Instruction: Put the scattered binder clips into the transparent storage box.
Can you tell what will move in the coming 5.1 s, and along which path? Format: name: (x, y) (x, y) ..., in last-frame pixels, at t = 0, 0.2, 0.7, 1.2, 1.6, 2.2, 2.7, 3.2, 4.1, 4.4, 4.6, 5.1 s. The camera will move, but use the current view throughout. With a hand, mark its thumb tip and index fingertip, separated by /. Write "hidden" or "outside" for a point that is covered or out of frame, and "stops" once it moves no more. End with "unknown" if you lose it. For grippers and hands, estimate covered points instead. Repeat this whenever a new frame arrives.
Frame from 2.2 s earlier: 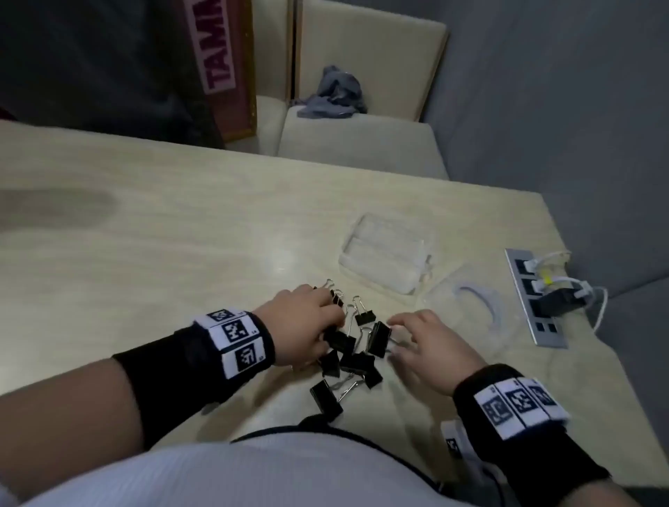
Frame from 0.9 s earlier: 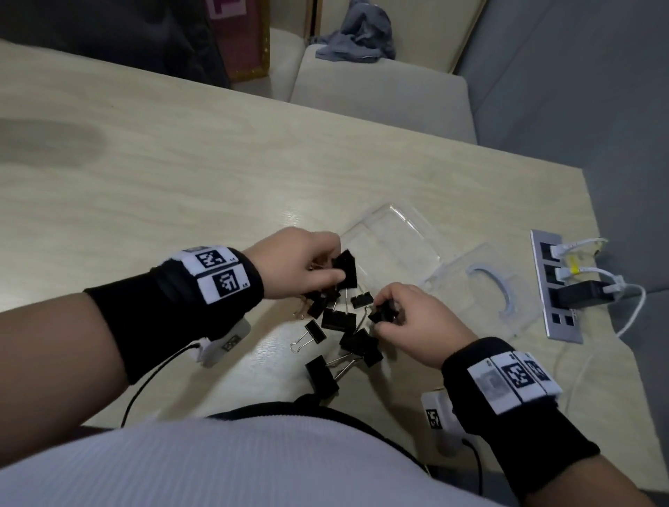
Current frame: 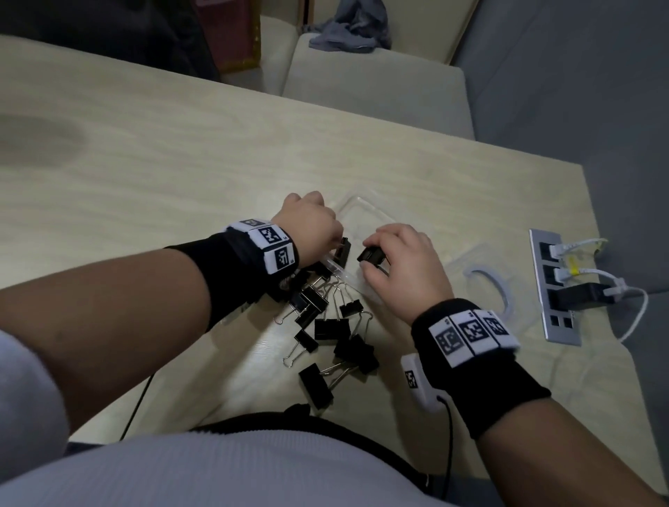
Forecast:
transparent storage box: (372, 232) (371, 237) (369, 246) stops
large black binder clip: (371, 255) (366, 262) (363, 266) (374, 279) (370, 284) (387, 272) (387, 272) (387, 272) hidden hidden hidden hidden
large black binder clip: (342, 251) (345, 257) (351, 268) stops
large black binder clip: (331, 329) (331, 329) (331, 329) (331, 329) (331, 329) (331, 329) (332, 337) (339, 337) (332, 252) (330, 230) (325, 236) (325, 236)
large black binder clip: (351, 351) (351, 351) (351, 351) (351, 351) (351, 351) (351, 351) (370, 342) (399, 294) (383, 274) (380, 277) (388, 272) (388, 272)
large black binder clip: (367, 362) (367, 362) (367, 362) (367, 362) (367, 362) (367, 362) (367, 362) (367, 362) (367, 362) (367, 362) (367, 362) (380, 353)
large black binder clip: (316, 387) (316, 387) (316, 387) (316, 387) (316, 387) (316, 387) (316, 387) (316, 387) (316, 387) (316, 387) (316, 387) (345, 394)
left hand: (338, 241)/(334, 241) (336, 245)/(341, 242) (341, 262)/(329, 260) (336, 277)/(335, 261) (332, 279)/(333, 259) (324, 280)/(321, 267) (329, 346)/(338, 317) (333, 346)/(354, 318) (319, 260)/(341, 247) (318, 272)/(338, 252) (312, 303)/(325, 290) (322, 392)/(347, 391)
right hand: (366, 262)/(365, 242) (361, 270)/(357, 249) (364, 278)/(362, 278) (402, 270)/(386, 262) (372, 250)/(358, 243) (350, 309)/(357, 309) (370, 350)/(362, 329) (383, 302)/(390, 287) (382, 275)/(379, 254) (380, 289)/(376, 265) (366, 323)/(359, 311) (370, 363)/(371, 330)

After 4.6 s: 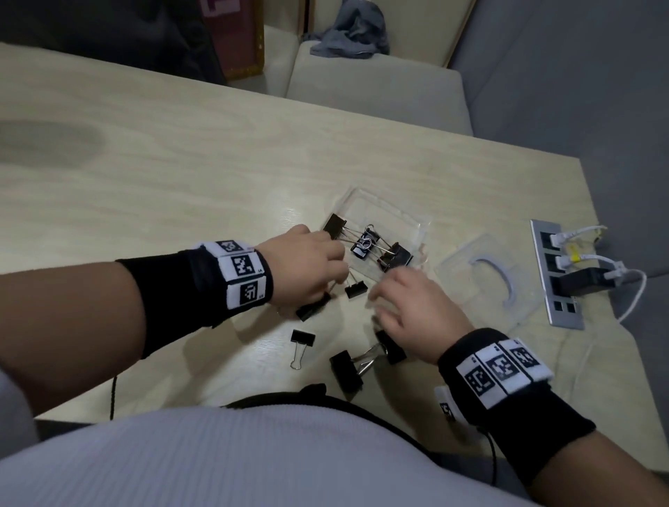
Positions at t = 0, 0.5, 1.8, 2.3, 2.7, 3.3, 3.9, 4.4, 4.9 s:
large black binder clip: (391, 347) (392, 336) (392, 261) (397, 264) (392, 256) (402, 265) (396, 269) (397, 264) (397, 264)
large black binder clip: (346, 373) (362, 372) hidden (331, 325) (342, 290) (358, 236) (347, 232) stops
small black binder clip: hidden hidden hidden hidden hidden (331, 290) (331, 290) (335, 301) (368, 264)
left hand: (326, 289)/(337, 277) (337, 374)/(360, 374) (318, 329)/(328, 329) (315, 322)/(323, 316) (323, 330)/(326, 325) (356, 245)/(368, 231) (322, 245)/(335, 231) (286, 288)/(304, 273) (289, 284)/(302, 268)
right hand: (377, 306)/(371, 297) (381, 347)/(381, 316) (393, 255)/(388, 248) (390, 274)/(390, 249) (386, 264)/(385, 243) (398, 271)/(395, 251) (385, 275)/(382, 259) (352, 316)/(340, 286) (369, 313)/(349, 298)

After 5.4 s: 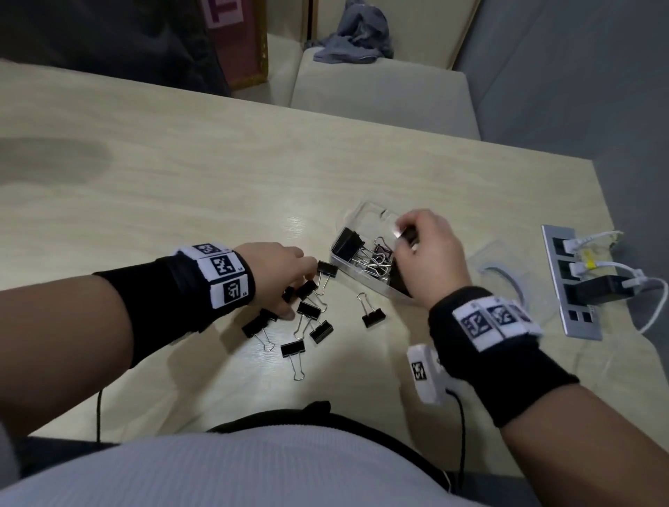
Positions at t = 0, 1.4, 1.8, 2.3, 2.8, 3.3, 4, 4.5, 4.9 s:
small black binder clip: (373, 318) (373, 318) (377, 323) (375, 328) (424, 245) (416, 270) stops
small black binder clip: (327, 270) (327, 270) (327, 270) (327, 270) (327, 270) (327, 270) (334, 308) (338, 333) (395, 255)
small black binder clip: (308, 310) (308, 310) (308, 310) (316, 310) (397, 217) (379, 238) (379, 238) (379, 238) hidden
small black binder clip: (305, 290) (385, 211) (378, 234) (378, 234) (378, 234) (378, 234) (378, 234) (378, 234) hidden
small black binder clip: (269, 313) (269, 313) (269, 313) hidden hidden hidden hidden (335, 229) (366, 232)
left hand: (296, 315)/(306, 277) (389, 179)/(384, 167) (317, 290)/(322, 285) (315, 322)/(327, 310) (363, 215)/(376, 169) (271, 309)/(279, 277) (264, 301)/(256, 282) (340, 236)/(340, 218) (304, 269)/(308, 255)
right hand: (404, 241)/(396, 223) (416, 244)/(411, 223) (374, 332)/(365, 314) (366, 326)/(365, 321) (411, 247)/(426, 227) (385, 302)/(405, 269) (322, 338)/(301, 291) (337, 335)/(331, 319) (385, 267)/(394, 235)

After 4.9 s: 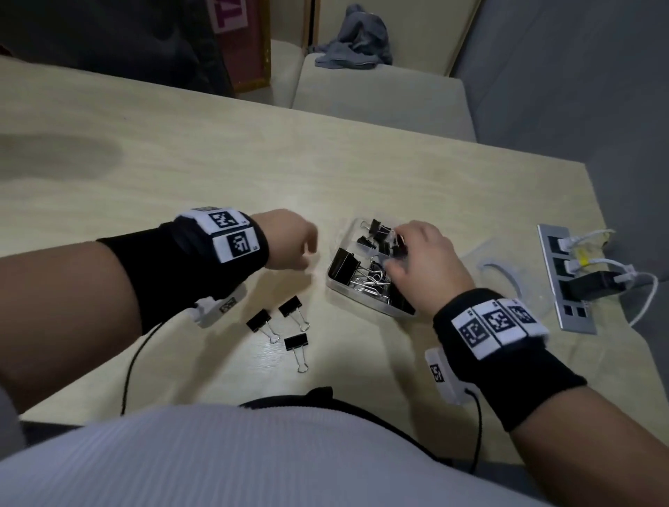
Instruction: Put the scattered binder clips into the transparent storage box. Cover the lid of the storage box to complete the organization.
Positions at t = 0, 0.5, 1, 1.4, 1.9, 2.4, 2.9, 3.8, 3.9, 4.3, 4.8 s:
transparent storage box: (378, 267) (378, 267) (378, 267) (378, 267) (383, 268) (378, 262) (372, 257) (368, 261) (367, 262) (364, 260) (361, 256)
transparent lid with handle: (498, 283) (498, 283) (498, 283) (498, 283) (498, 283) (498, 283) (498, 283) (460, 296) (462, 299) (455, 308) (465, 289)
small black binder clip: (296, 341) (296, 341) (296, 341) (296, 341) (294, 344) (356, 338) (390, 267) hidden hidden hidden hidden
small black binder clip: (290, 306) (296, 307) (339, 331) (403, 261) hidden hidden hidden hidden hidden hidden hidden
small black binder clip: (258, 320) (271, 314) (290, 314) (334, 248) (358, 228) hidden hidden hidden hidden hidden hidden
left hand: (310, 262)/(313, 249) (270, 319)/(268, 309) (283, 313)/(288, 300) (329, 258)/(330, 242) (336, 253)/(357, 237) (319, 268)/(342, 250) (317, 274)/(338, 251) (329, 289)/(339, 210) (328, 289)/(337, 211) (326, 289)/(333, 212) (324, 286)/(330, 212)
right hand: (388, 261)/(397, 230) (326, 330)/(293, 309) (349, 326)/(339, 320) (396, 266)/(395, 247) (313, 363)/(286, 353) (360, 338)/(355, 323) (381, 274)/(383, 264) (420, 326)/(467, 302) (422, 327)/(476, 307) (458, 301)/(495, 297) (493, 292)/(526, 289)

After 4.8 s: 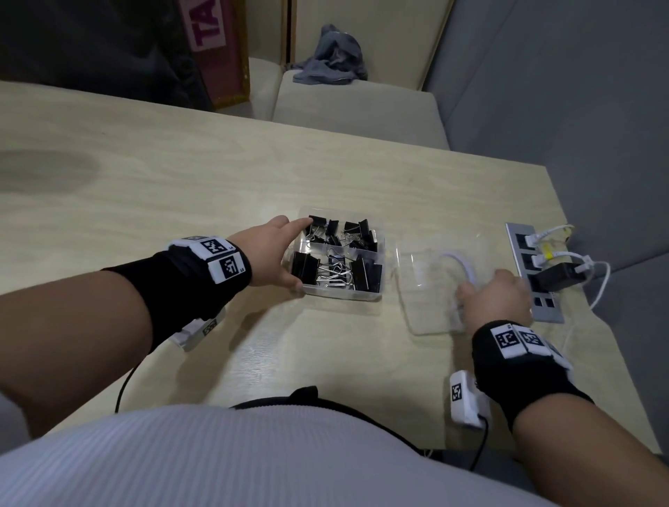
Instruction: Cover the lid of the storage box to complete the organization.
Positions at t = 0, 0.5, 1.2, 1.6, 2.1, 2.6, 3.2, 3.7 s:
transparent lid with handle: (441, 286) (378, 214) (336, 243) stops
left hand: (305, 287)/(308, 217) (347, 211)/(342, 196) (308, 233)/(291, 232) (301, 227)/(290, 221) (295, 237)/(289, 245) (293, 235)/(285, 255) (296, 237)/(275, 239) (287, 248)/(279, 247)
right hand: (466, 287)/(496, 283) (410, 202)/(423, 159) (384, 250)/(384, 245) (381, 249)/(380, 240) (388, 253)/(384, 241) (390, 250)/(382, 239) (378, 249)/(396, 236) (383, 249)/(390, 246)

